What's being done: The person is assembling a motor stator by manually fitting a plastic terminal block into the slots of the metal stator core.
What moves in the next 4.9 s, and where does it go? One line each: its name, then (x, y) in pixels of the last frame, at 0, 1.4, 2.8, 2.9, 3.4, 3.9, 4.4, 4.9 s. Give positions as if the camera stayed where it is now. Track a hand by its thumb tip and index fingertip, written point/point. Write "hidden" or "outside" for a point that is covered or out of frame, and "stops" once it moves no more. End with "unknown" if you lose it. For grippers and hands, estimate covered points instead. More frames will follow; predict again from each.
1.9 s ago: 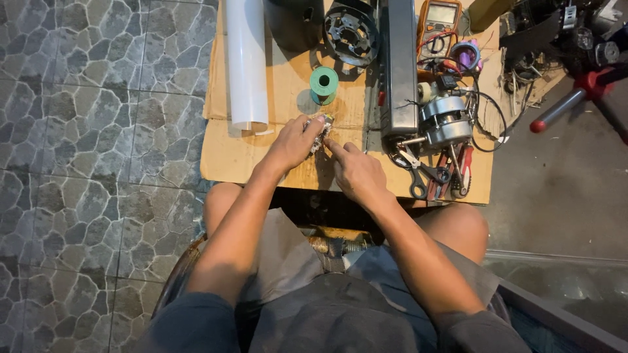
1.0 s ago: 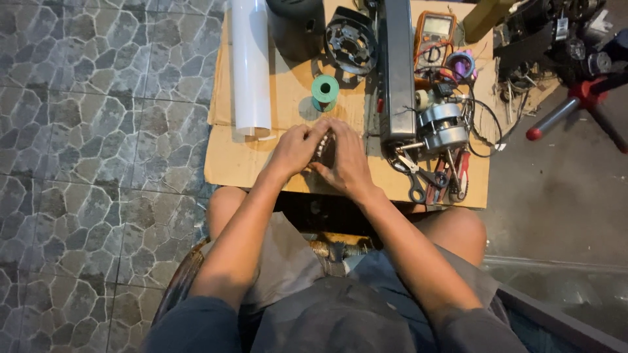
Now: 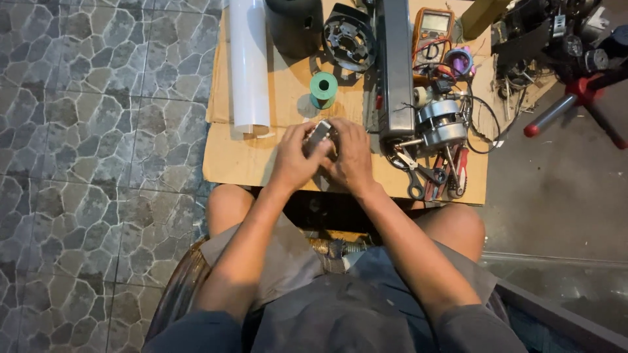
green spool of copper wire: (323, 89) (324, 96) (339, 89) stops
left hand: (323, 140)/(315, 125) (317, 151)/(296, 128) (318, 156)/(299, 129) (318, 154)/(298, 128) stops
right hand: (318, 155)/(330, 121) (340, 119)/(319, 96) (338, 117)/(341, 102) (338, 148)/(339, 142) (340, 157)/(343, 153) (329, 149)/(333, 145) (319, 144)/(324, 143) (334, 152)/(333, 147)

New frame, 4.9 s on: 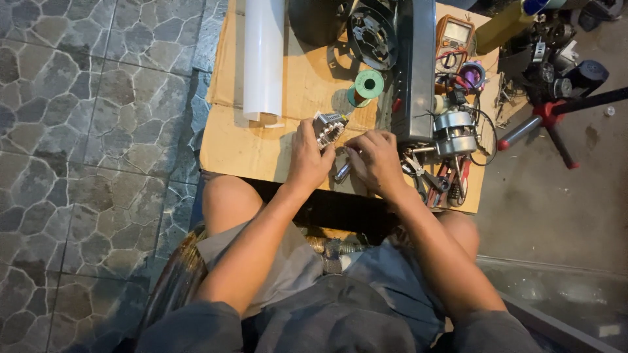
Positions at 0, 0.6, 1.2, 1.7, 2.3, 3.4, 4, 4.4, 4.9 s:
metal stator core with white slot liners: (329, 128) (331, 129) (331, 130) (330, 129) (330, 129) (336, 139) (345, 141) (347, 140) (339, 144)
left hand: (331, 148)/(317, 125) (328, 153)/(318, 124) (328, 149)/(319, 124) (328, 147)/(317, 123) (330, 146)/(317, 124) (335, 155)/(331, 133) (326, 161)/(338, 146) (329, 140)/(332, 137) (322, 139)/(324, 137)
right hand: (350, 151)/(351, 146) (337, 145)/(334, 142) (341, 150)/(335, 144) (344, 151)/(343, 141) (345, 152)/(348, 144) (345, 150)/(342, 147) (347, 144)/(359, 138) (348, 145)/(361, 136) (336, 156)/(342, 122)

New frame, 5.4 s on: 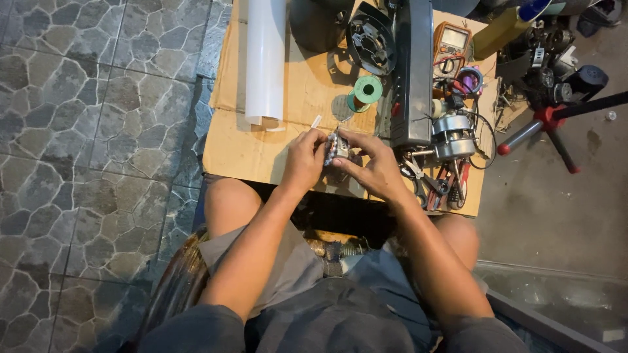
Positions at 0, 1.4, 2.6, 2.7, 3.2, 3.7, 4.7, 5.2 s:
small white plastic insulation strip: (316, 122) (370, 139) (344, 147) (344, 147) (340, 150) (339, 149) stops
right hand: (333, 160)/(339, 128) (373, 145)/(370, 137) (350, 151)/(350, 150) (350, 151)/(350, 150) (346, 158)/(348, 156) (345, 157)/(347, 156) (348, 152)/(346, 151) (346, 158)/(342, 154)

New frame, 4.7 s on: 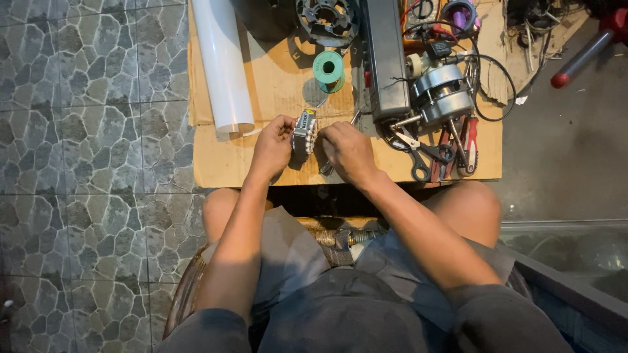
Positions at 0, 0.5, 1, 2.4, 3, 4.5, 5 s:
right hand: (324, 139)/(321, 139) (324, 146)/(318, 142) (322, 146)/(318, 142) (309, 160)/(310, 110) (310, 159)/(313, 107) (311, 159)/(313, 109) (306, 158)/(308, 109)

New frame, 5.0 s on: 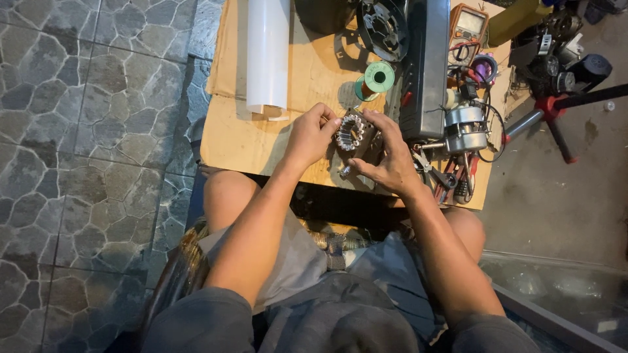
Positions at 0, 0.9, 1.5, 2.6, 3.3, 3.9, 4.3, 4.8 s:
metal stator core with white slot liners: (353, 134) (354, 134) (353, 135) (339, 133) stops
small screwdriver with translucent handle: (347, 170) (347, 170) (347, 170) hidden (360, 158) (380, 160) (359, 149) (356, 141)
left hand: (337, 122)/(334, 123) (336, 120)/(333, 122) (340, 120)/(333, 123) (347, 118)/(330, 134) (345, 119)/(331, 133) (346, 113)/(331, 132) stops
right hand: (347, 160)/(365, 112) (350, 161)/(367, 112) (348, 157)/(364, 110) (333, 153)/(347, 105) (353, 157)/(358, 153) (379, 175)/(381, 158) (368, 164)/(361, 147) (366, 159)/(358, 144)

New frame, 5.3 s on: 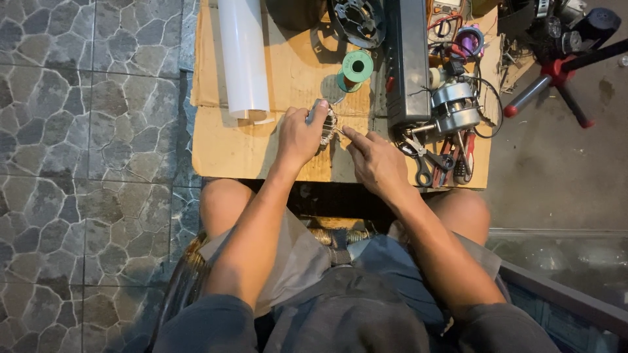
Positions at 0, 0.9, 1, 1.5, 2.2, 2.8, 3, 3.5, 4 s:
metal stator core with white slot liners: (325, 126) (324, 126) (325, 126) (326, 127) (326, 127) (333, 130) (339, 135) stops
small screwdriver with translucent handle: (339, 132) (339, 132) (339, 132) (338, 131) (364, 137) (357, 104) stops
left hand: (327, 106)/(315, 127) (327, 106)/(315, 127) (327, 105)/(315, 127) (329, 109)/(315, 125) (331, 111)/(316, 124) (342, 134)/(324, 126) (328, 130)/(324, 125) (328, 129)/(328, 123) (323, 121)/(325, 122)
right hand: (353, 149)/(345, 134) (352, 149)/(345, 136) (352, 149)/(344, 136) (347, 146)/(342, 131) (371, 154)/(366, 136) (334, 160)/(342, 108) (329, 160)/(344, 113) (335, 164)/(352, 116) (337, 166)/(347, 115)

